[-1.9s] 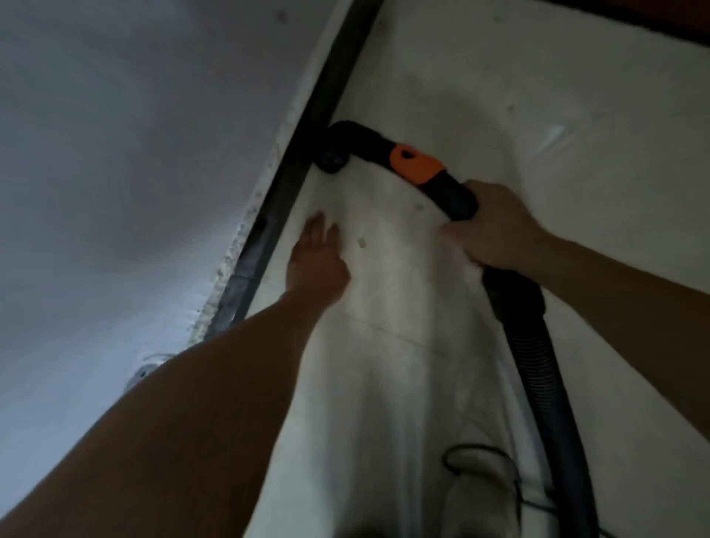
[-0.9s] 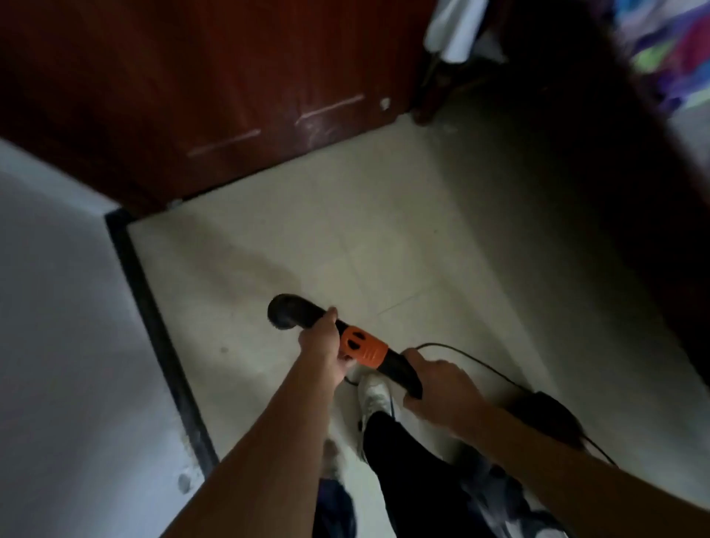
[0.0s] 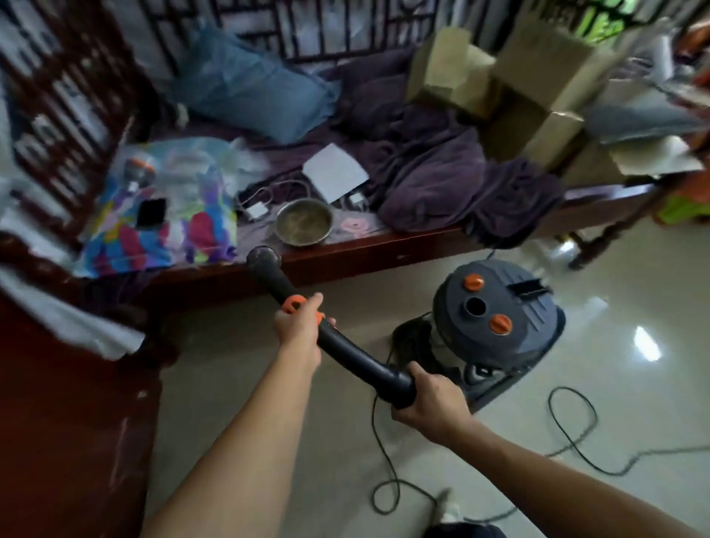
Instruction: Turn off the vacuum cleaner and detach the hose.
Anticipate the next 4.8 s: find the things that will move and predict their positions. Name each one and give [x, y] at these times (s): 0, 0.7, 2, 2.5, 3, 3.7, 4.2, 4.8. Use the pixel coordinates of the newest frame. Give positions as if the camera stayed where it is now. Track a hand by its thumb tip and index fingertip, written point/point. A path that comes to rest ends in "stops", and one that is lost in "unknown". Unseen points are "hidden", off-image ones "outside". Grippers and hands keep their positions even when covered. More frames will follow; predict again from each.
black vacuum hose with orange collar and nozzle: [344, 349] [545, 272] [477, 252] [483, 256] [457, 252] [425, 234] [472, 220] [580, 225]
left hand: [323, 299]/[309, 306] [576, 224]/[570, 210] [486, 260]/[490, 249] [490, 264]/[494, 252] [468, 258]/[471, 244] [435, 241]/[440, 230] [493, 227]/[506, 226] [463, 282]/[473, 286]
right hand: [391, 409]/[403, 383] [529, 391]/[526, 373] [505, 321]/[500, 336] [503, 320]/[506, 335] [500, 307]/[509, 316] [477, 282]/[477, 288] [532, 246]/[552, 225] [616, 290]/[628, 295]

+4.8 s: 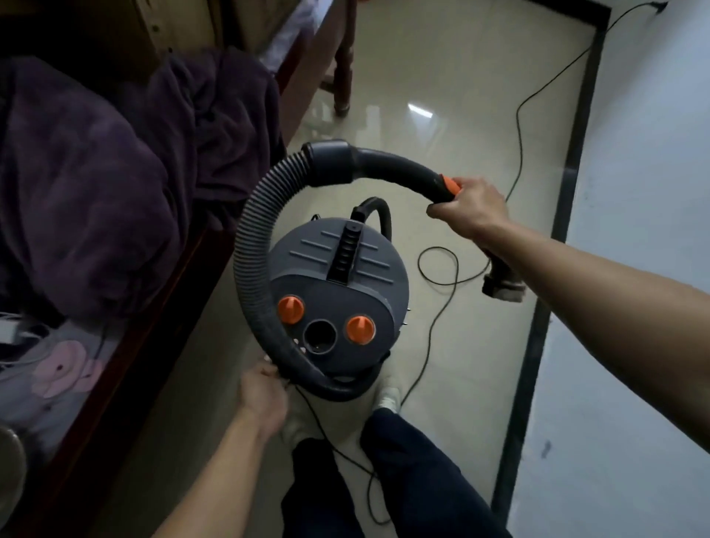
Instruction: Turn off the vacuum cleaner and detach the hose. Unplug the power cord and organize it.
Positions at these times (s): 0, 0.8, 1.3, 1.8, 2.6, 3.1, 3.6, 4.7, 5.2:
black vacuum hose with orange collar and nozzle: [327, 163] [361, 186] [386, 230] [393, 240] [377, 262] [399, 285] stops
left hand: [279, 366]/[293, 345] [241, 289]/[211, 255] [278, 232]/[273, 232] [352, 207]/[347, 215] [348, 230]/[341, 227] [430, 228]/[421, 228] [607, 102]/[586, 103] outside outside
right hand: [426, 209]/[438, 200] [458, 282]/[466, 279] [433, 309]/[444, 309] [406, 260]/[416, 256] [358, 228]/[367, 231] [515, 261]/[517, 263] [655, 163]/[649, 169] outside outside

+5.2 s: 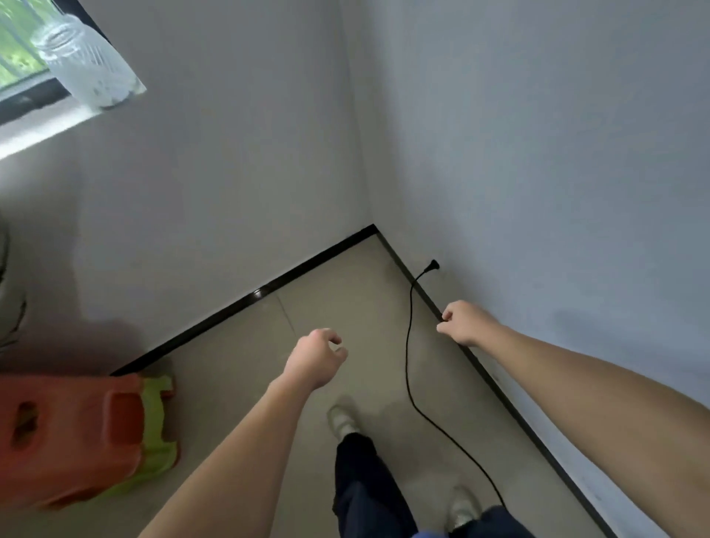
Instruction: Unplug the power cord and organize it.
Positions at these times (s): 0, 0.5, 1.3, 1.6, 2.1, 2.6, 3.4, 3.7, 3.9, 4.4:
black power cord with plug: [414, 405] [414, 405] [410, 384] [416, 369] [423, 398] [447, 412] outside outside outside outside
left hand: [345, 347]/[339, 342] [327, 263]/[328, 263] [340, 274]/[342, 276] [334, 262]/[335, 264] [346, 256]/[346, 258] [357, 258]/[358, 259] [319, 304]/[308, 315] [467, 380]/[425, 343] [666, 399]/[602, 351] outside
right hand: [442, 327]/[448, 324] [400, 273]/[408, 285] [428, 274]/[423, 277] [431, 272]/[423, 272] [387, 282]/[383, 285] [348, 271]/[345, 278] [462, 510]/[430, 498] outside outside outside

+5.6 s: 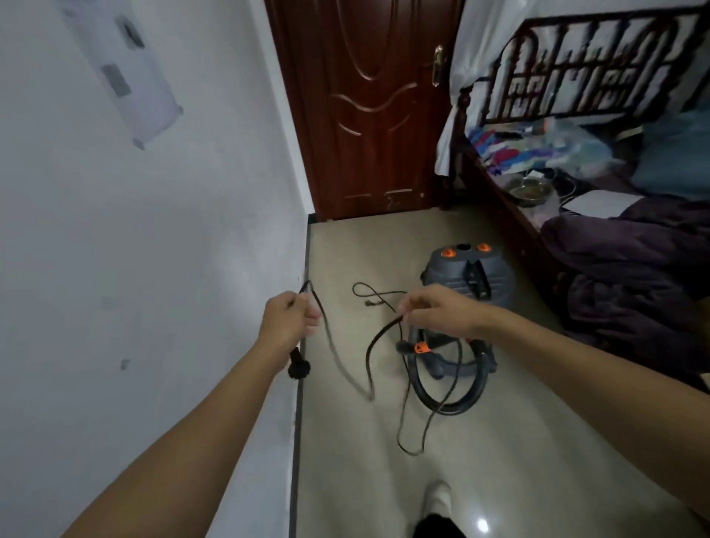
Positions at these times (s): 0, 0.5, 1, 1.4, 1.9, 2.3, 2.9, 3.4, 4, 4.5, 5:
black power cord with plug: [377, 338] [377, 230] [337, 164] [326, 165] [360, 135] [361, 121] [382, 121] [418, 132] [447, 122] [454, 127] [447, 116]
left hand: [303, 294]/[314, 310] [344, 218]/[347, 227] [270, 160]/[275, 166] [314, 152]/[314, 157] [306, 123]/[308, 133] [346, 114]/[348, 116] [371, 90]/[364, 95] [425, 116]/[422, 117] [460, 117]/[456, 118] [478, 105]/[473, 100] [473, 112]/[470, 115]
right hand: [403, 315]/[399, 319] [393, 231]/[402, 229] [371, 223]/[378, 230] [341, 157]/[347, 159] [418, 166]/[425, 177] [372, 100]/[371, 106] [457, 189]/[461, 196] [435, 141]/[437, 149] [450, 122]/[452, 128] [422, 192]/[420, 195] [447, 118]/[444, 124]

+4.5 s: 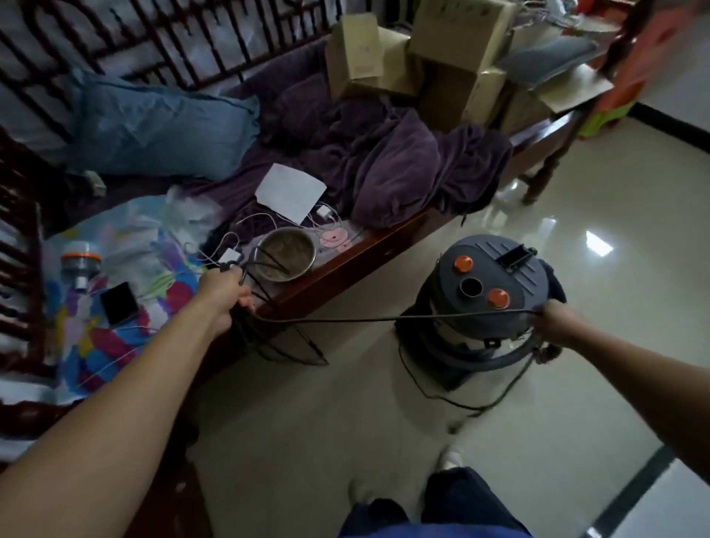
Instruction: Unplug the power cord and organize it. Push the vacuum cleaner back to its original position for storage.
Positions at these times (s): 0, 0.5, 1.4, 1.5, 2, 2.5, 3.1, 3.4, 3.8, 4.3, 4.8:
grey canister vacuum cleaner with orange knobs: [483, 305] [483, 305] [483, 305] [483, 305] [483, 305] [483, 305] [483, 305] [483, 305] [483, 305] [496, 283] [560, 247]
black vacuum hose with orange collar and nozzle: [499, 361] [499, 361] [499, 361] [499, 361] [499, 361] [499, 361] [499, 361] [499, 361] [499, 361] [559, 266] [615, 218]
black power cord with plug: [300, 322] [351, 309] [428, 225] [452, 224] [498, 199] [521, 227] [546, 242] [524, 270] [510, 270] [532, 257] [602, 219]
left hand: [240, 274]/[242, 279] [337, 252]/[344, 258] [421, 209]/[414, 217] [438, 200]/[431, 214] [510, 137]/[504, 153] [556, 193]/[545, 199] [512, 182]/[513, 177] [477, 230]/[470, 235] [467, 240]/[461, 233] [503, 232]/[495, 236] [569, 193]/[551, 208]
right hand: [529, 322]/[531, 325] [442, 272]/[444, 283] [567, 273]/[574, 292] [554, 252]/[554, 267] [529, 232]/[557, 224] [562, 282]/[581, 290] [586, 328]/[584, 323] [560, 312]/[557, 314] [527, 314]/[525, 324] [554, 287]/[544, 297] [633, 247]/[624, 257]

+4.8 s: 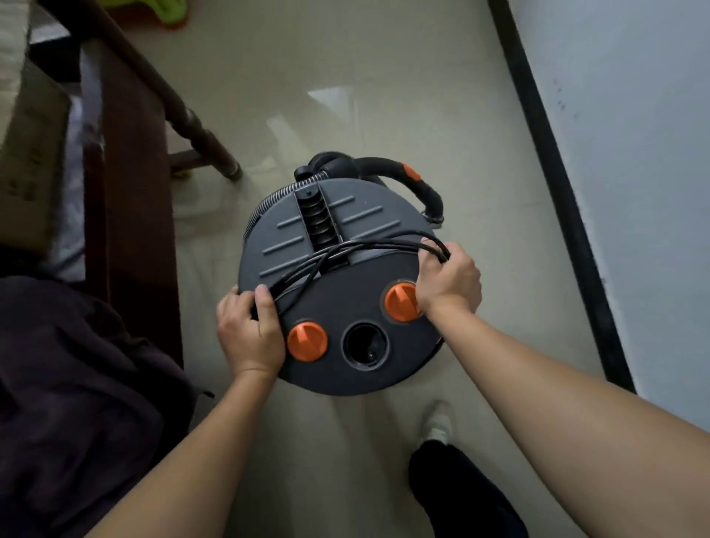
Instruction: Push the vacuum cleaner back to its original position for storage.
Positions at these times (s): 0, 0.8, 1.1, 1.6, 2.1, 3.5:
grey canister vacuum cleaner with orange knobs: [342, 283] [315, 102] [292, 45] [245, 5] outside [46, 0]
black vacuum hose with orange collar and nozzle: [342, 167] outside outside outside outside outside
black power cord with plug: [349, 249] [292, 13] outside outside outside outside
left hand: [258, 287]/[269, 312] [222, 32]/[241, 74] outside/[233, 15] outside outside outside
right hand: [430, 241]/[433, 257] outside/[370, 17] outside outside outside outside

